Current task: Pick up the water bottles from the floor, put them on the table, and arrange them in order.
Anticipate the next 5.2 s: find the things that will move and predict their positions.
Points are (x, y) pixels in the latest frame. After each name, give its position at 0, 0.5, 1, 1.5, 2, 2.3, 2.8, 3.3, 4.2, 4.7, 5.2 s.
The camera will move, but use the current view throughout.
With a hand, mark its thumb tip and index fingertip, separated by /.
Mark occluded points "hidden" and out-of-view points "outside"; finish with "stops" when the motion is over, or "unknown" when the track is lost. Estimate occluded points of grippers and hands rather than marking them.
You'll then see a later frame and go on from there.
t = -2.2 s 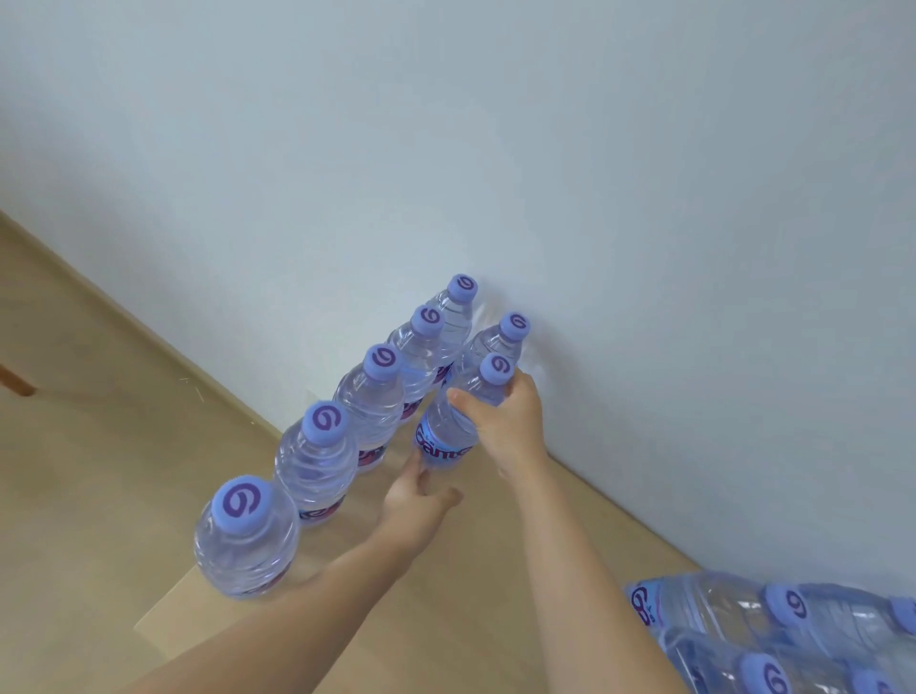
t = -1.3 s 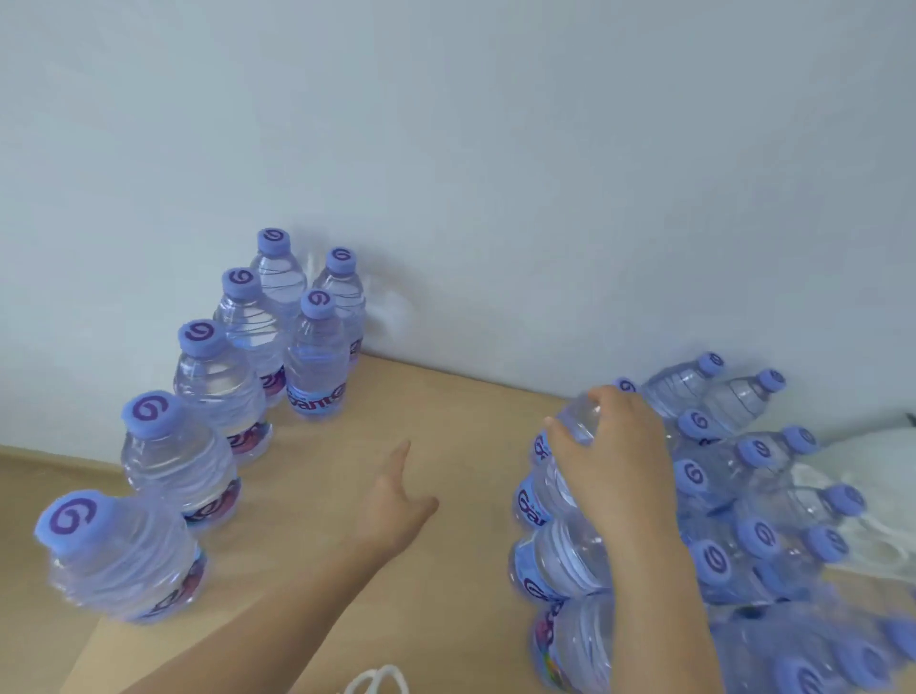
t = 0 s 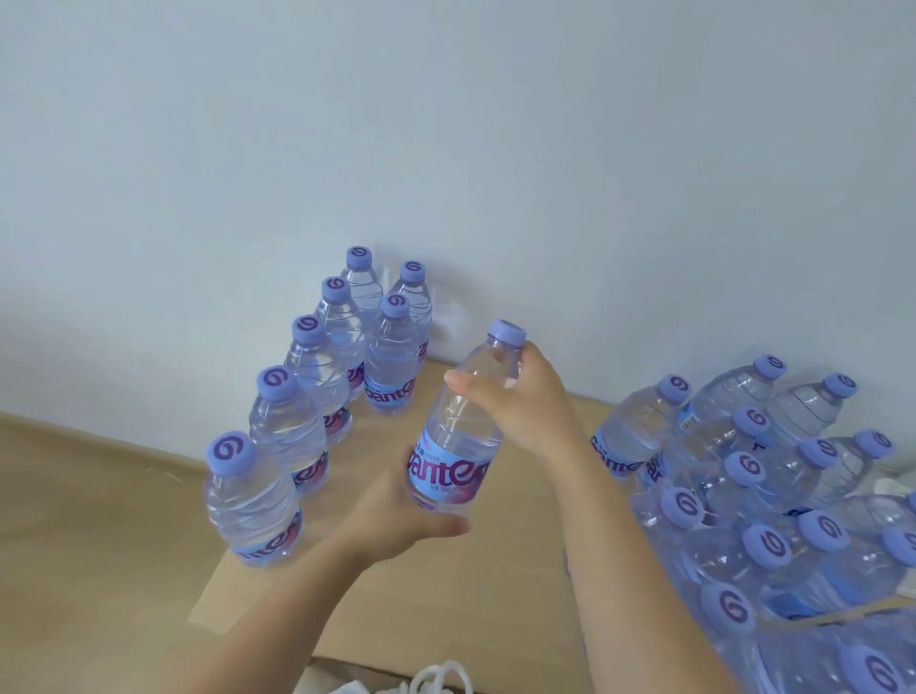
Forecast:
clear water bottle with blue cap: (465, 422) (390, 407) (374, 397) (380, 390) stops
clear water bottle with blue cap: (608, 549) (608, 549) (608, 549) (608, 549) (613, 541) (607, 529) (515, 476) (407, 447) (358, 451) stops
left hand: (466, 527)/(453, 466) (404, 478)/(365, 433) (390, 473)/(371, 446) (468, 532)/(444, 475) (568, 581)/(560, 500) (561, 588)/(547, 488) (494, 587)/(504, 547) (415, 555)/(384, 489) (365, 542)/(350, 497) (566, 648)/(563, 559) (577, 684)/(566, 559)
right hand: (447, 372)/(477, 352) (367, 383)/(390, 361) (351, 381)/(372, 354) (528, 399)/(545, 392) (632, 496)/(675, 502) (625, 473)/(678, 508) (527, 408)/(545, 397) (378, 416)/(413, 387) (324, 465)/(369, 392) (600, 522)/(632, 483) (657, 567)/(671, 577)

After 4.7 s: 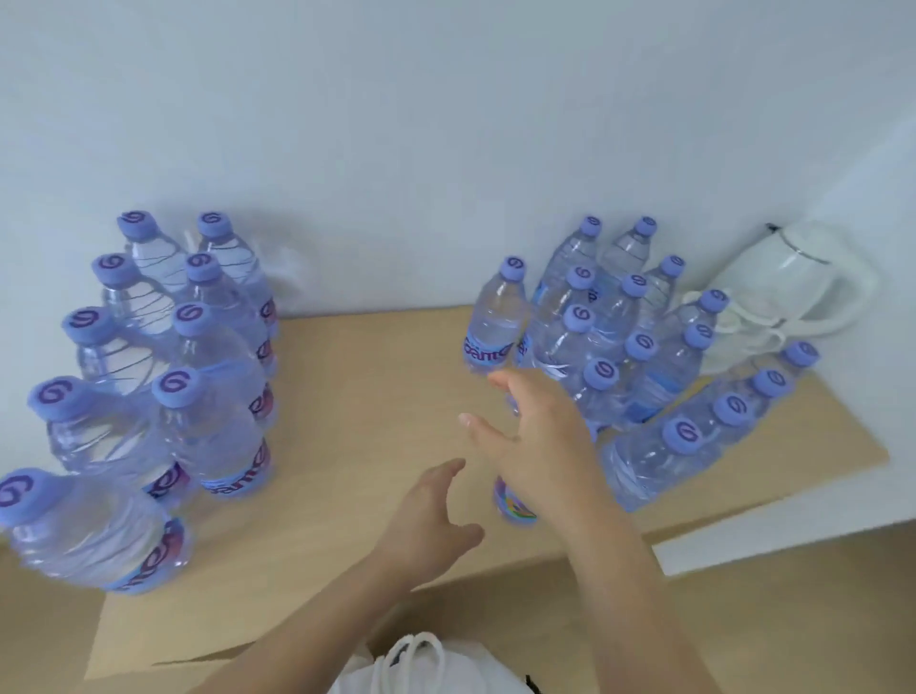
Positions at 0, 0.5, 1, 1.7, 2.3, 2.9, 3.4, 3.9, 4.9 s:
clear water bottle with blue cap: (517, 498) (528, 481) (347, 451) (219, 502) (207, 511) stops
clear water bottle with blue cap: (580, 401) (580, 401) (580, 401) (580, 401) (580, 401) (580, 401) (547, 421) (446, 385) (308, 287)
left hand: (478, 521)/(461, 453) (494, 543)/(464, 451) (370, 551)/(319, 495) (228, 579)/(222, 531) (271, 607)/(277, 594) (493, 507)/(473, 462) (528, 493)/(481, 412) (459, 475)/(462, 449) (337, 348)/(322, 326)
right hand: (463, 407)/(485, 364) (522, 426)/(535, 428) (309, 420)/(348, 386) (129, 539)/(217, 458) (116, 552)/(220, 443) (564, 400)/(600, 364) (545, 367)/(563, 346) (433, 308)/(425, 318) (278, 277)/(311, 254)

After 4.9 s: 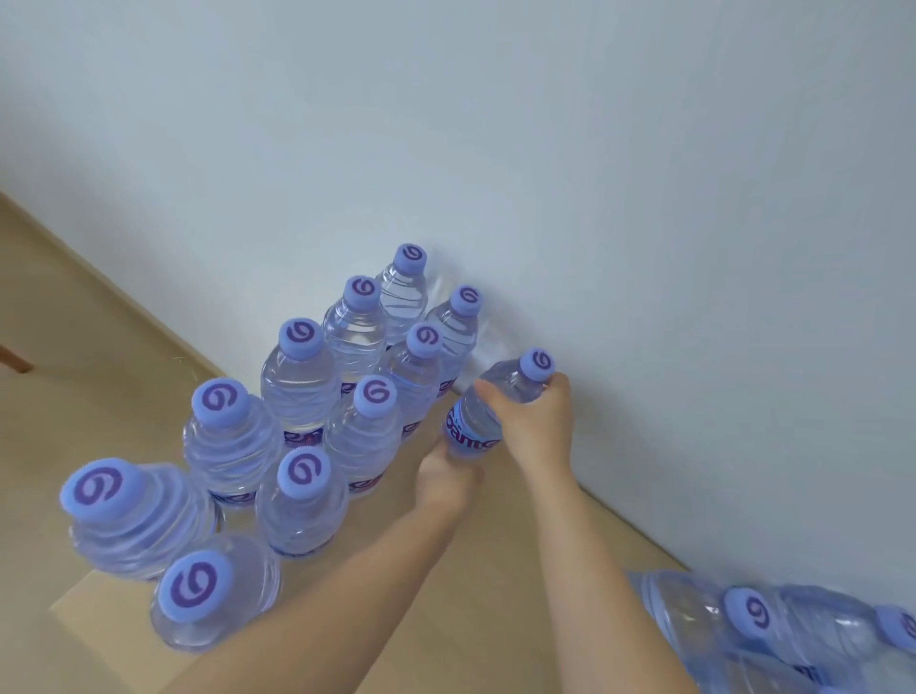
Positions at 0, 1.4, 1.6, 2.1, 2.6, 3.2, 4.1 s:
clear water bottle with blue cap: (494, 405) (507, 384) stops
clear water bottle with blue cap: (684, 608) (648, 607) (625, 618) (567, 572) (531, 523) (456, 431) (464, 415)
left hand: (469, 474)/(474, 438) (577, 639)/(570, 557) (545, 664)/(544, 556) outside/(547, 668) (510, 648)/(495, 563) (447, 521)/(442, 461) outside/(593, 616)
right hand: (477, 378)/(522, 374) (692, 564)/(711, 583) (702, 559)/(710, 591) (611, 473)/(630, 463) (545, 470)/(587, 438) (432, 408)/(486, 398) outside

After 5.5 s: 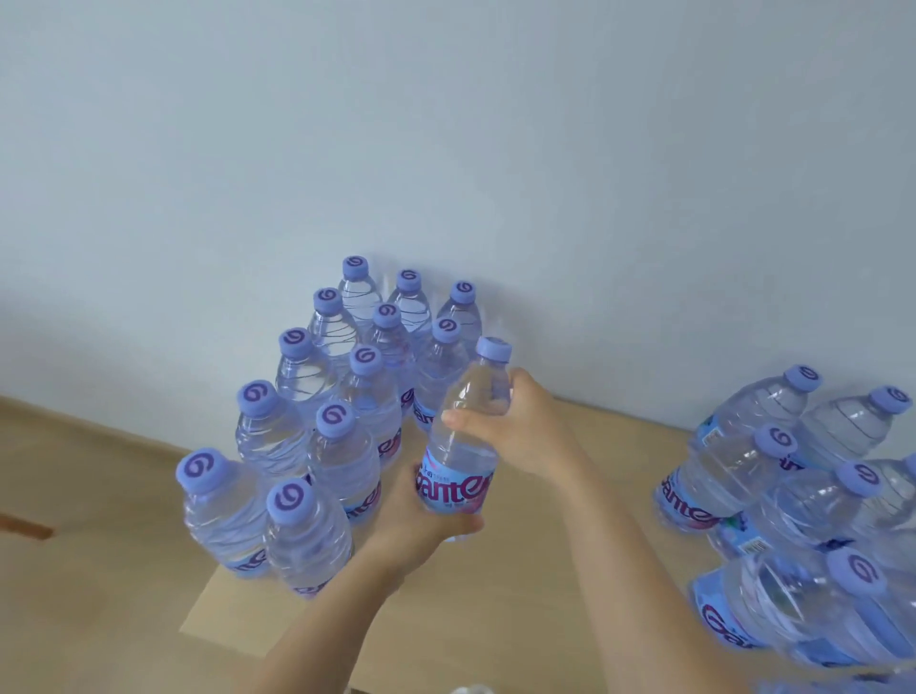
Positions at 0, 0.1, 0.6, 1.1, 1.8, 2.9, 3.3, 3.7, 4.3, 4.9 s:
clear water bottle with blue cap: (467, 436) (444, 430) (427, 421) (434, 414) stops
clear water bottle with blue cap: outside outside outside outside outside (498, 499) (426, 474) (407, 481) stops
left hand: (484, 521)/(460, 474) (456, 505)/(428, 470) (437, 499)/(421, 466) (542, 524)/(561, 513) outside/(686, 642) (476, 627)/(505, 588) (437, 586)/(412, 517) (414, 571)/(411, 526) (617, 639)/(613, 601) outside/(666, 583)
right hand: (440, 414)/(467, 383) (419, 434)/(444, 396) (409, 432)/(432, 381) (490, 484)/(516, 439) (832, 656)/outside (479, 420)/(500, 400) (391, 481)/(431, 429) (375, 494)/(413, 435) (730, 508)/(764, 495) (801, 521)/(813, 522)

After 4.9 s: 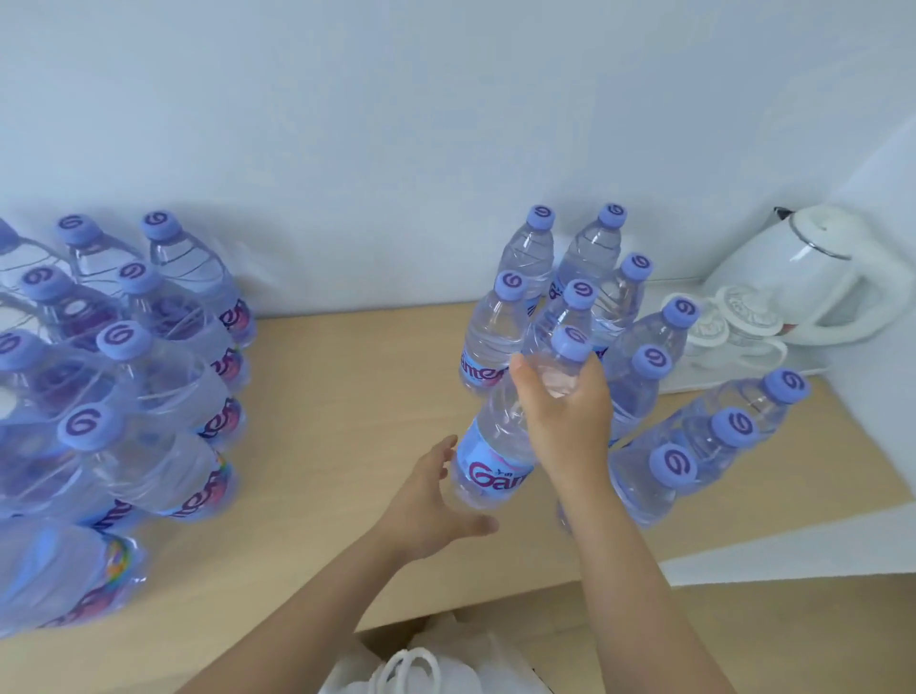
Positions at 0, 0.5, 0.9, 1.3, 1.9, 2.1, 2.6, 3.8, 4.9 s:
clear water bottle with blue cap: (515, 425) (364, 483) (225, 539) (161, 543) (150, 548) stops
clear water bottle with blue cap: (494, 332) (494, 332) (494, 332) (494, 332) (494, 332) (494, 332) (494, 332) (363, 338) (271, 290)
left hand: (498, 525)/(466, 445) (349, 651)/(382, 579) outside/(225, 625) (213, 651)/(179, 581) (225, 661)/(210, 635) (287, 636)/(277, 570) (407, 480)/(391, 432) (370, 464)/(380, 419) (303, 378)/(288, 349)
right hand: (515, 353)/(536, 350) (321, 421)/(358, 399) (120, 538)/(182, 480) (63, 592)/(143, 507) (60, 599)/(100, 520) (139, 555)/(214, 470) (476, 326)/(527, 299) (340, 257)/(344, 265) (237, 288)/(281, 262)

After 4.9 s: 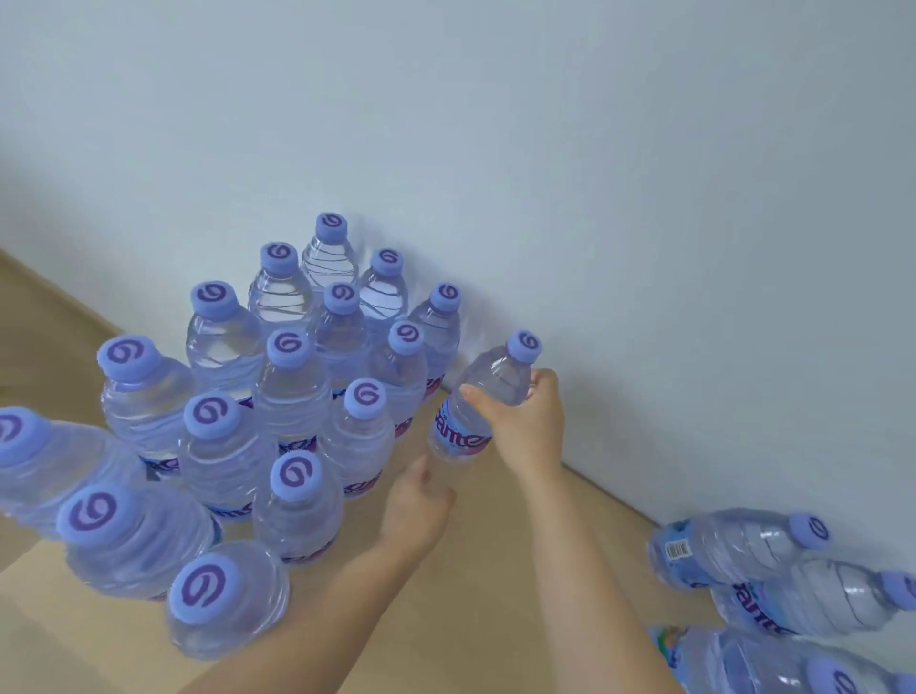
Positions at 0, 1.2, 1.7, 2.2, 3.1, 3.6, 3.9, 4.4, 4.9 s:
clear water bottle with blue cap: (484, 398) (486, 370) stops
clear water bottle with blue cap: (733, 548) (733, 548) (719, 543) (628, 518) (558, 500) (460, 443) (449, 424) stops
left hand: (448, 490)/(455, 455) (595, 579)/(604, 558) (589, 575)/(588, 528) (591, 650)/(587, 592) (539, 647)/(543, 577) (452, 549)/(433, 482) (436, 513)/(426, 460) (447, 504)/(421, 464) (542, 571)/(519, 527)
right hand: (462, 384)/(511, 383) (773, 509)/(856, 551) (750, 494)/(767, 521) (678, 437)/(691, 432) (574, 422)/(591, 414) (445, 418)/(496, 410) (430, 416)/(469, 392) (425, 415)/(460, 380) (649, 523)/(680, 506)

